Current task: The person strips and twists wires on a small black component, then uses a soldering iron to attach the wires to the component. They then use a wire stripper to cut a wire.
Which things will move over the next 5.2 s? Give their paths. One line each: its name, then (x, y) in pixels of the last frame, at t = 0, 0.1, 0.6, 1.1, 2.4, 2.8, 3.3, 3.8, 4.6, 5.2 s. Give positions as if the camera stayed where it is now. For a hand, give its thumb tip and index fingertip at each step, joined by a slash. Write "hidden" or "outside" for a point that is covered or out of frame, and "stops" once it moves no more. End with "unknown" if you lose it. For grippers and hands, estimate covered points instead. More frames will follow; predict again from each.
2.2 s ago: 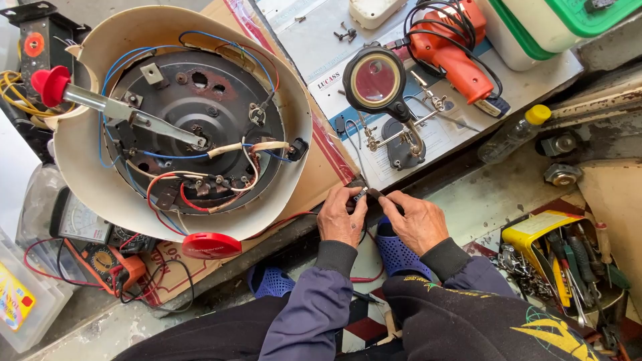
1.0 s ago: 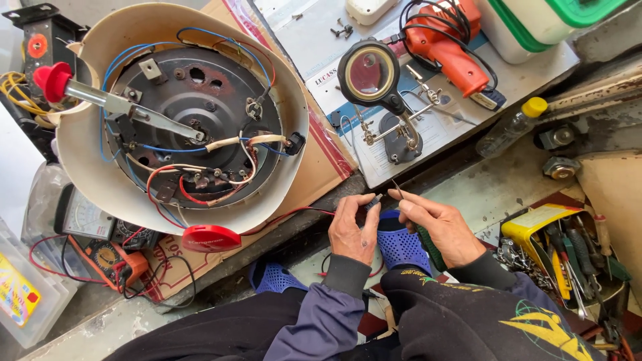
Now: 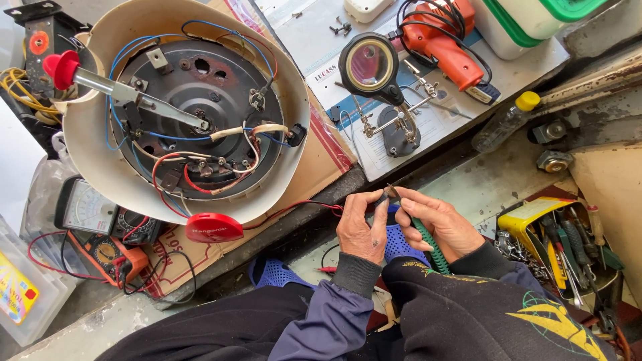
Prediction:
left hand: (385, 198)/(382, 195) (386, 198)/(381, 196) (384, 198)/(381, 195) (379, 197)/(375, 193) (375, 198)/(371, 193) stops
right hand: (410, 202)/(396, 186) (408, 202)/(393, 187) (406, 202)/(393, 186) (402, 207)/(386, 185) (397, 204)/(382, 184) stops

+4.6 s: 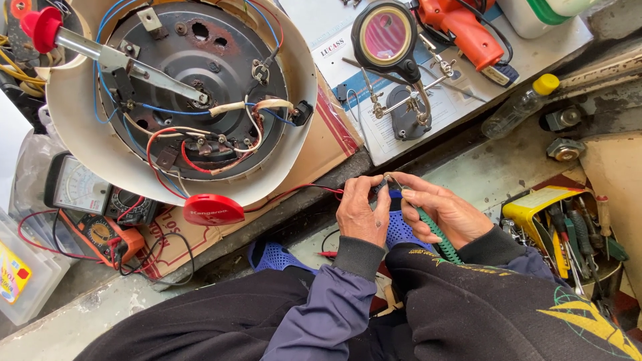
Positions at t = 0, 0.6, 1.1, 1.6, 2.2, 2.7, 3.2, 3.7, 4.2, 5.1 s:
small black microswitch: (382, 183) (382, 185) (384, 183) (386, 189) (390, 217) (344, 265) (336, 237) (346, 227) (337, 225) (346, 216)
green-handled utility knife: (429, 222) (429, 222) (432, 223) (454, 239) hidden hidden hidden (452, 209) stops
left hand: (383, 186)/(380, 181) (384, 186)/(380, 181) (388, 186)/(384, 179) (394, 194)/(379, 169) (391, 228)/(368, 190) (345, 293)/(313, 241) (341, 257)/(333, 228) (354, 239)/(346, 216) (339, 241)/(331, 219) (334, 226)/(342, 208)
right hand: (409, 193)/(393, 171) (409, 193)/(393, 171) (412, 192)/(396, 171) (436, 214)/(438, 201) (613, 260)/(608, 241) (371, 272)/(359, 232) (354, 236)/(352, 228) (360, 226)/(358, 216) (359, 221)/(352, 209) unknown

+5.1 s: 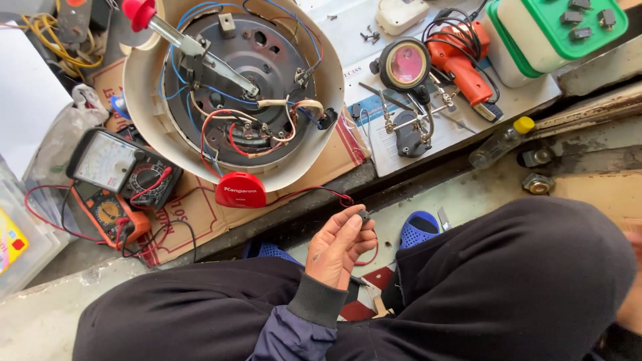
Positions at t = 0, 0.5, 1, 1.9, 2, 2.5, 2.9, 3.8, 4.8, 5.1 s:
small black microswitch: (363, 216) (356, 225) (354, 217) (341, 221) (340, 222) (338, 224) (329, 231) stops
green-handled utility knife: (443, 220) hidden hidden (385, 282) (384, 281) (385, 282) (360, 233) (390, 266) (389, 259) (390, 266)
left hand: (353, 222)/(360, 209) (343, 228)/(352, 209) (348, 227)/(344, 209) (333, 230)/(334, 218) (333, 230)/(334, 217) (333, 232)/(332, 220) (324, 240)/(321, 232) (331, 242)/(320, 227) stops

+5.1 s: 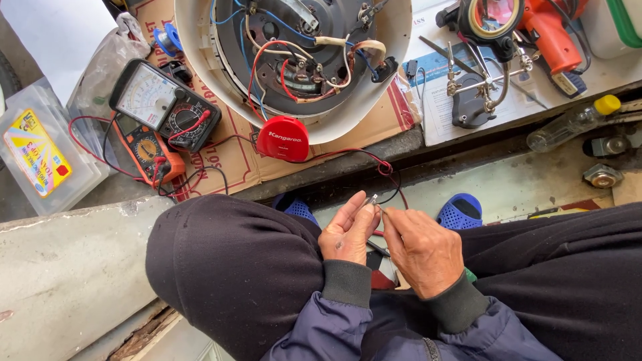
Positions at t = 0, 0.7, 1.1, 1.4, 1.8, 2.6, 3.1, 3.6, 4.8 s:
green-handled utility knife: (426, 245) (426, 245) (427, 246) (421, 240) (426, 246) (422, 231) (417, 223) (410, 238) (421, 247)
left hand: (370, 211)/(361, 196) (370, 210)/(361, 197) (370, 210)/(361, 197) (370, 210)/(362, 198) (368, 210)/(359, 196) (376, 212)/(365, 192) (369, 200)/(367, 187) (351, 182)/(371, 193) (351, 187)/(369, 200)
right hand: (390, 220)/(388, 214) (390, 219)/(389, 211) (389, 220)/(388, 211) (394, 217)/(393, 207) (389, 220)/(387, 211) (397, 204)/(393, 196) (395, 216)/(385, 196) (384, 222)/(379, 213) (381, 228)/(379, 210)

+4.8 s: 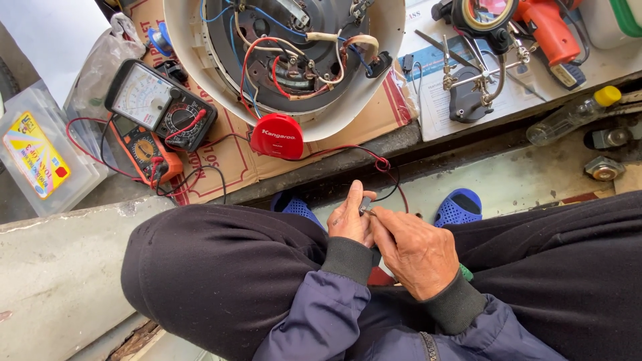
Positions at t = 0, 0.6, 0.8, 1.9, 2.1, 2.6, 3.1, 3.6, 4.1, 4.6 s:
small black microswitch: (365, 205) (365, 205) (365, 205) (365, 206) (368, 203) (393, 208) (416, 202) (404, 200) stops
green-handled utility knife: (421, 246) (422, 245) (423, 244) (421, 243) (416, 217) (425, 225) (441, 213) (428, 208) (428, 211) (431, 212)
left hand: (352, 184)/(370, 197) (352, 186)/(370, 197) (353, 185)/(370, 197) (350, 187)/(370, 200) (352, 186)/(371, 193) (369, 215)/(359, 167) outside outside outside outside
right hand: (380, 226)/(379, 208) (382, 222)/(379, 208) (384, 221)/(382, 208) (387, 222)/(385, 208) (394, 216)/(394, 204) (405, 207)/(391, 199) (416, 205)/(412, 197) (405, 202)/(399, 196) stops

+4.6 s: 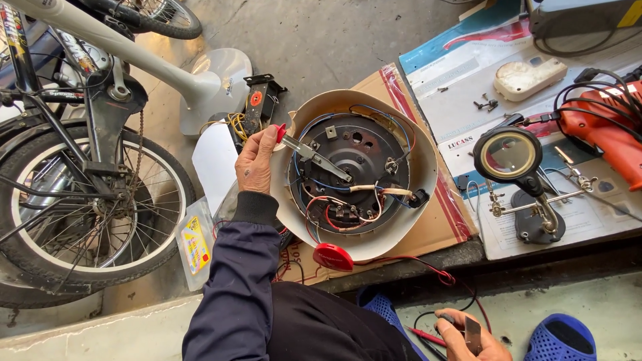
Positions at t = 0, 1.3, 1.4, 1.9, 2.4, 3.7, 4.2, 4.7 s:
small black microswitch: (444, 320) (434, 328) (431, 329) (428, 327) (453, 331) (405, 319) (415, 327) (418, 330)
green-handled utility knife: (472, 339) (460, 340) (457, 340) (453, 337) (508, 345) outside outside outside
left hand: (271, 134)/(275, 132) (258, 140)/(263, 132) (259, 139)/(262, 128) (259, 140)/(266, 133) (309, 245)/(310, 217) (408, 338)/(399, 320) (414, 344)/(408, 330) (416, 350)/(410, 332)
right hand: (441, 327)/(440, 316) (431, 333)/(425, 326) (429, 332)/(424, 325) (426, 330)/(421, 325) (464, 326)/(467, 318) outside/(431, 345) outside/(439, 310) (437, 359)/(427, 311)

